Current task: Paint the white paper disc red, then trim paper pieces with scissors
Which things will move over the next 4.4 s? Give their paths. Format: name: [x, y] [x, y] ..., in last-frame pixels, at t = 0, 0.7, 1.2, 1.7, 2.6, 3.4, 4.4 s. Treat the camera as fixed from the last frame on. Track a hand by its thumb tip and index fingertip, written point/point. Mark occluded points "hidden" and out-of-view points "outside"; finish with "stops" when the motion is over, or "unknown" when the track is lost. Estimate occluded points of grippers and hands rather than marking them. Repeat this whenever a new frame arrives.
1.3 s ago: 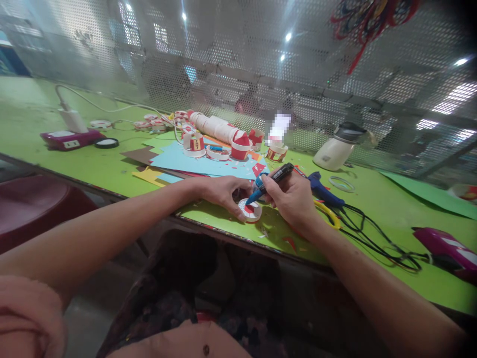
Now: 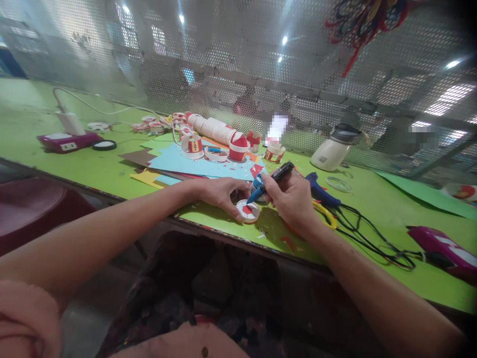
black pen with blue tip: [269, 183] [267, 184] [266, 184] [281, 177] [295, 168] [281, 170] [304, 160]
left hand: [243, 223]/[245, 203] [247, 224]/[246, 204] [246, 224]/[247, 204] [243, 226]/[247, 203] [247, 224]/[250, 204] [244, 226]/[249, 206] [245, 225]/[254, 206]
right hand: [261, 175]/[268, 189] [258, 178]/[265, 189] [255, 179]/[263, 184] [278, 162]/[284, 179] [295, 150]/[293, 164] [276, 164]/[277, 173] [305, 145]/[303, 162]

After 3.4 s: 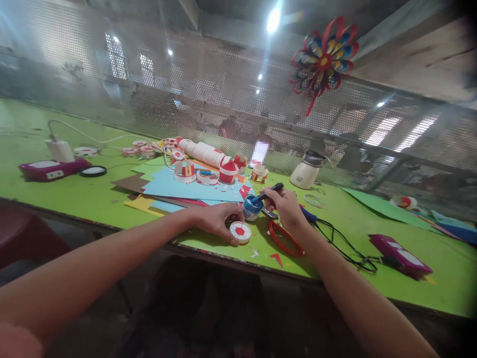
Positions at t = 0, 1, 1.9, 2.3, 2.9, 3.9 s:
black pen with blue tip: [268, 194] [285, 186] [259, 206] [257, 207] [256, 208] [261, 204]
right hand: [263, 189]/[264, 196] [285, 175]/[285, 188] [253, 201]/[257, 208] [250, 204]/[253, 210] [249, 205]/[252, 211] [255, 198]/[258, 210]

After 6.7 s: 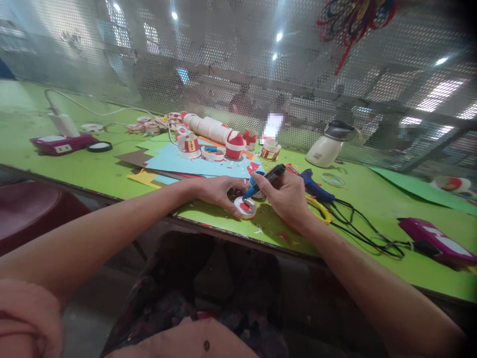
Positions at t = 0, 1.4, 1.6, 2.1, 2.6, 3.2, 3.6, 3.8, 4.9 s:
right hand: [254, 176]/[265, 191] [251, 178]/[276, 193] [251, 178]/[275, 193] [252, 177]/[273, 193] [252, 179]/[270, 192] [260, 172]/[272, 190] [258, 172]/[262, 185] stops

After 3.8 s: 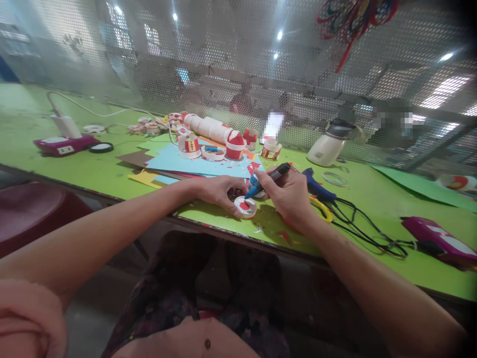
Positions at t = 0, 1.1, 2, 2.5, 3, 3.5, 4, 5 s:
black pen with blue tip: [267, 181] [265, 181] [269, 179] [269, 179] [298, 158] [277, 168] [273, 172] [272, 177]
right hand: [257, 172]/[263, 185] [254, 173]/[262, 188] [258, 170]/[266, 186] [260, 171]/[264, 180] [295, 144]/[298, 154] [272, 159]/[273, 170] [264, 165]/[274, 182] [273, 157]/[273, 178]

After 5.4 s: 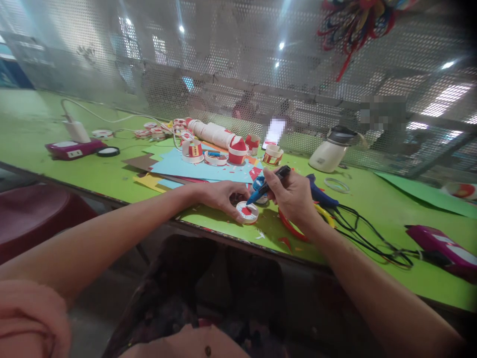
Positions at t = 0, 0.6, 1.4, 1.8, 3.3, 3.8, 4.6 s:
right hand: [264, 172]/[270, 191] [261, 173]/[267, 189] [258, 175]/[266, 191] [264, 172]/[269, 188] [257, 178]/[263, 190] [253, 183]/[260, 192] [262, 175]/[266, 188]

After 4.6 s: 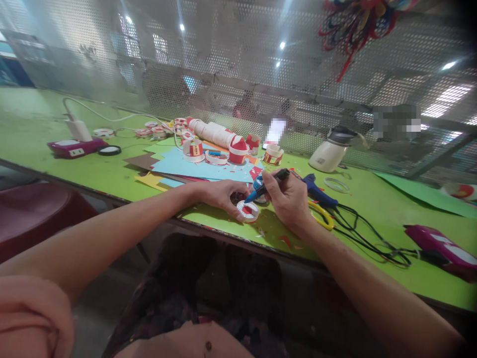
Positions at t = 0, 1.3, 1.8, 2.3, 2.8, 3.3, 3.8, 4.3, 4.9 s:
right hand: [263, 174]/[267, 187] [254, 179]/[260, 190] [255, 181]/[260, 190] [274, 167]/[272, 184] [262, 175]/[266, 187] [261, 176]/[266, 188] [256, 176]/[268, 190] [259, 176]/[268, 191] [267, 171]/[272, 189]

